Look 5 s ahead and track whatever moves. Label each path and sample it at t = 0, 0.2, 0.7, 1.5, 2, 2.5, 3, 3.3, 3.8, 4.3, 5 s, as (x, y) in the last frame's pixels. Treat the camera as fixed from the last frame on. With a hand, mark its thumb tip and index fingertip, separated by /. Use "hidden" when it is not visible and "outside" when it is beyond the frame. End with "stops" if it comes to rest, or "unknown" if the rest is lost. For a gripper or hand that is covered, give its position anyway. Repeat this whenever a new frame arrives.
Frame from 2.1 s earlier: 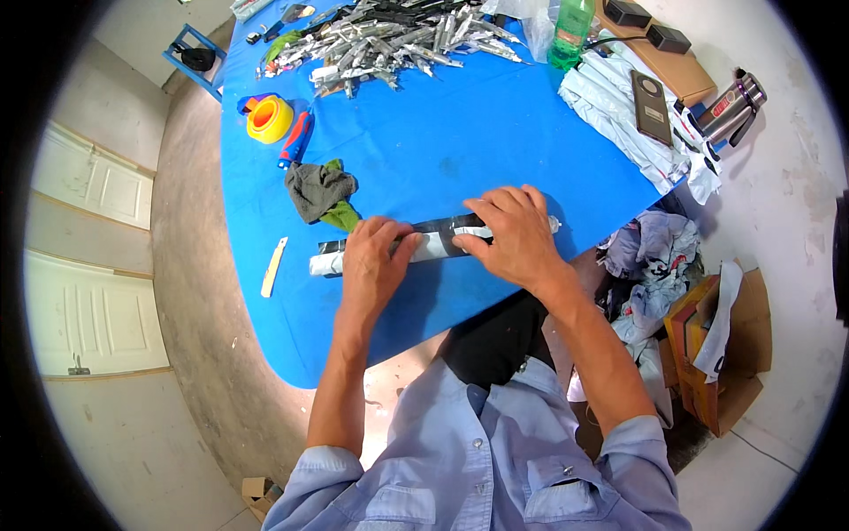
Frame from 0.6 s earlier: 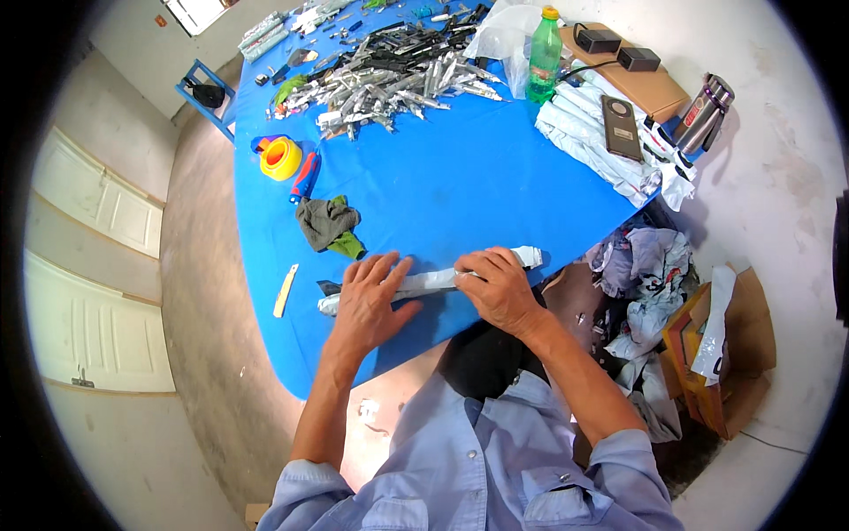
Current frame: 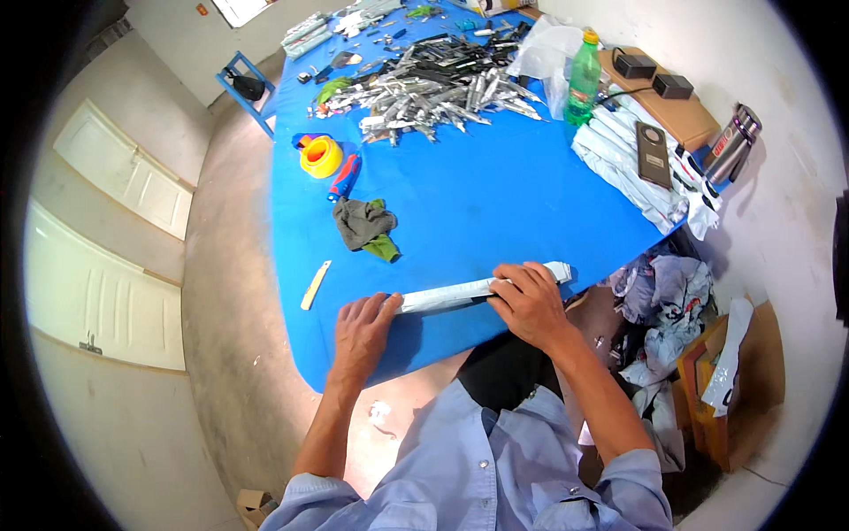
white rolled plastic package: (454, 293) (454, 293) (468, 288) (518, 238) (511, 248) (505, 247) (506, 284) (510, 315) (516, 319) (518, 308) (523, 321)
blue and orange tape dispenser: (318, 154) (318, 154) (318, 154) (318, 154) (317, 149) (310, 160) (391, 272) (449, 309) (464, 332) (471, 341) (470, 356)
left hand: (388, 316)/(396, 299) (387, 313)/(398, 297) (392, 286)/(401, 271) (321, 196)/(303, 190) (347, 152)/(323, 151) (304, 159)/(293, 157) (341, 273)/(363, 253) (405, 308)/(418, 284) (438, 335)/(434, 315) (448, 353)/(439, 327) (444, 370)/(436, 343)
right hand: (496, 296)/(497, 289) (497, 297)/(497, 288) (500, 298)/(501, 280) (524, 284)/(527, 274) (519, 295)/(525, 286) (511, 293)/(517, 287) (508, 323)/(509, 316) (512, 353)/(511, 343) (520, 360)/(518, 348) (528, 359)/(518, 338) (532, 344)/(519, 342)

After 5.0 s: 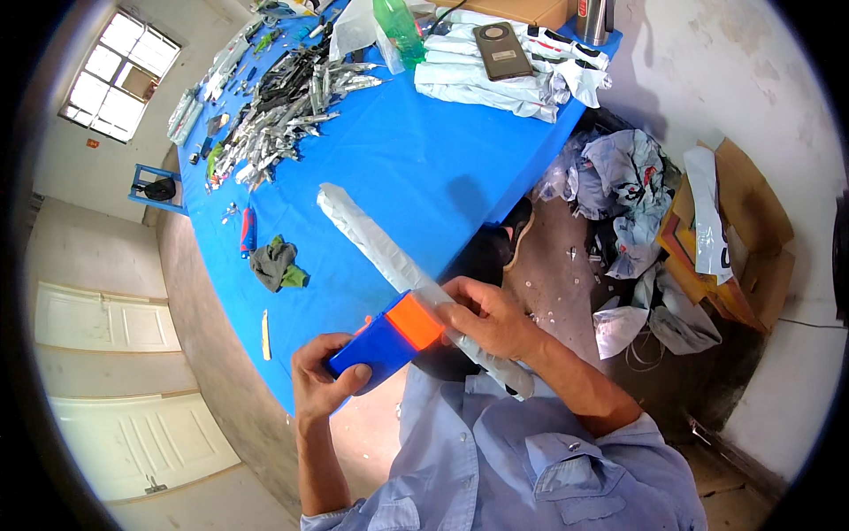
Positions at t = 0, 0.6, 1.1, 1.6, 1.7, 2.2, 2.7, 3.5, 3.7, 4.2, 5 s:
white rolled plastic package: (423, 288) (424, 282) (445, 274) (445, 288) (445, 289) (438, 295) (440, 282) (445, 247) (399, 288) (501, 227) (500, 241)
blue and orange tape dispenser: (383, 345) (390, 349) (384, 366) (382, 361) (386, 358) (383, 358) (396, 352) (412, 316) (403, 294) (327, 308) (305, 312)
left hand: (365, 368)/(356, 344) (375, 375)/(362, 352) (369, 391)/(353, 368) (364, 379)/(354, 365) (369, 374)/(360, 362) (375, 371)/(364, 357) (394, 367)/(377, 352) (419, 329)/(398, 313) (404, 310)/(384, 298) (318, 313)/(315, 315) (284, 318)/(291, 320)
right hand: (440, 308)/(433, 309) (446, 304)/(445, 289) (465, 291)/(467, 283) (469, 295)/(459, 303) (463, 299)/(457, 302) (455, 311)/(447, 304) (456, 301)/(456, 293) (463, 297)/(469, 281) (458, 286)/(462, 267) (490, 241)/(486, 245) (483, 261)/(487, 251)

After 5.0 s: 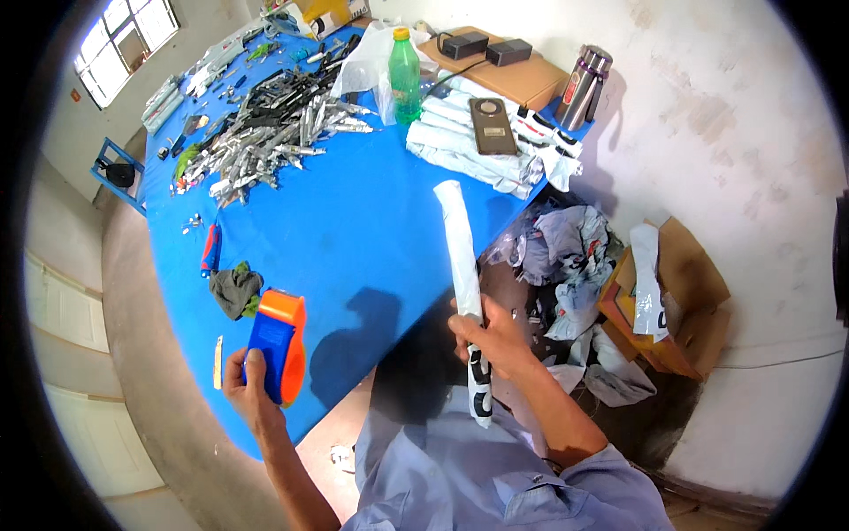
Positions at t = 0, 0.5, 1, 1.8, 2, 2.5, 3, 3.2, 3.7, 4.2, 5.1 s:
white rolled plastic package: (468, 300) (510, 245) (526, 207) (500, 223) (502, 228) (562, 160) (543, 136) (533, 123) (515, 119) (511, 112) (513, 107)
blue and orange tape dispenser: (277, 346) (230, 337) (176, 278) (174, 260) stops
dark smartphone: (492, 126) (492, 126) (492, 126) (492, 126) (492, 126) (492, 126) (492, 126) (494, 126) (460, 142) (459, 157) (458, 248)
left hand: (251, 350)/(256, 352) (203, 352)/(211, 348) (177, 285)/(168, 284) (187, 288)/(171, 281) (205, 306)/(194, 295) (388, 240)/(380, 232) (482, 156)/(478, 176) (486, 153)/(483, 174) (441, 176)/(443, 191) (441, 197)/(444, 212) (467, 303)/(455, 310)
right hand: (453, 317)/(454, 308) (511, 264)/(507, 250) (530, 234)/(528, 210) (506, 250)/(504, 227) (505, 247)/(508, 222) (559, 172)/(562, 157) (540, 142)/(544, 132) (532, 130)/(536, 122) (517, 128)/(513, 109) (508, 128)/(501, 109) (469, 258)/(454, 263)

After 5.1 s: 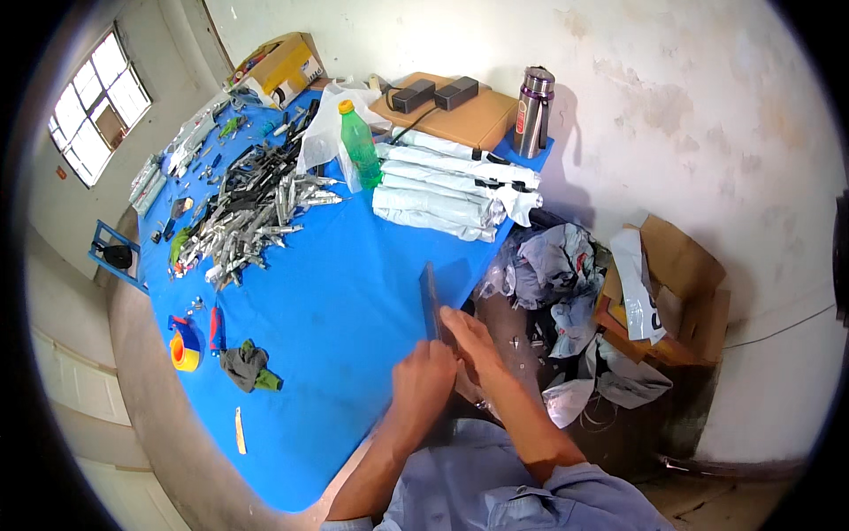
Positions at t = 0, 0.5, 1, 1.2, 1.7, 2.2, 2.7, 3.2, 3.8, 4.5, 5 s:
dark smartphone: (431, 305) (442, 359) (457, 364) stops
left hand: (450, 352)/(440, 361) (459, 409)/(450, 418) (447, 416)/(432, 418) (375, 390)/(365, 394) (337, 376)/(335, 383) stops
right hand: (447, 310)/(436, 315) (456, 353)/(436, 351) (477, 350)/(444, 358) (482, 352)/(446, 356) stops

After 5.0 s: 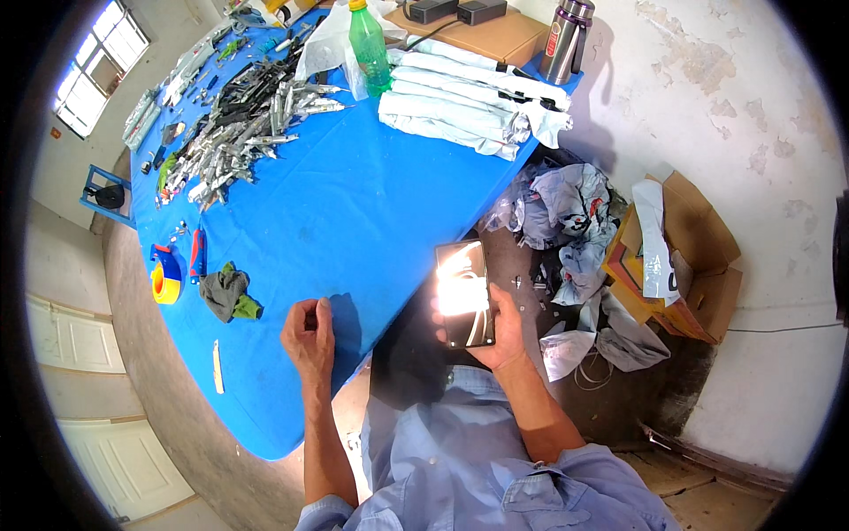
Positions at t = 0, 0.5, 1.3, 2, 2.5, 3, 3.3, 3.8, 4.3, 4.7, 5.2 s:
dark smartphone: (464, 293) (464, 293) (465, 293) (466, 293) (518, 230) (526, 105) (505, 55) (485, 66) (481, 68) (489, 47) (480, 66)
left hand: (322, 301)/(320, 309) (322, 300)/(320, 309) (322, 300)/(320, 310) (326, 301)/(325, 310) (334, 305)/(331, 312) (338, 307)/(333, 312) (340, 307)/(334, 314) (338, 310)/(335, 321) (333, 313)/(335, 313) stops
right hand: (494, 283)/(454, 278) (494, 283)/(453, 278) (496, 282)/(452, 280) (496, 281)/(456, 278) (556, 209)/(502, 212) (526, 88)/(525, 108) (488, 68)/(521, 69) (476, 84)/(508, 58) (468, 85)/(501, 64) (475, 57)/(500, 60) (468, 84)/(502, 63)

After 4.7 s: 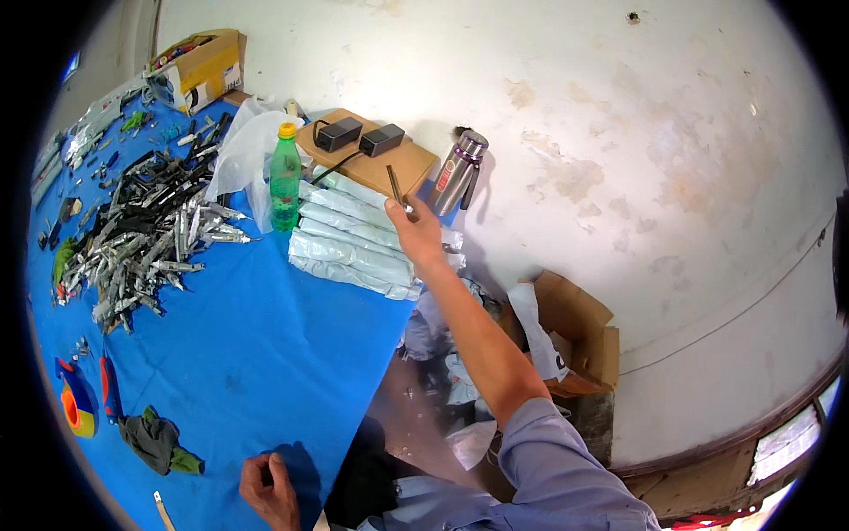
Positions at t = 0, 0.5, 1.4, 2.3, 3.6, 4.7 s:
dark smartphone: (397, 190) (382, 205) (385, 223) stops
left hand: (274, 458)/(273, 458) (273, 458)/(272, 460) (276, 452)/(274, 458) (259, 447)/(270, 449) (186, 395)/(181, 394) (186, 392)/(182, 392)
right hand: (387, 202)/(402, 200) (370, 223)/(401, 201) (351, 303)/(358, 281) (330, 352)/(332, 339) (341, 350)/(340, 341) (188, 321)/(194, 306)

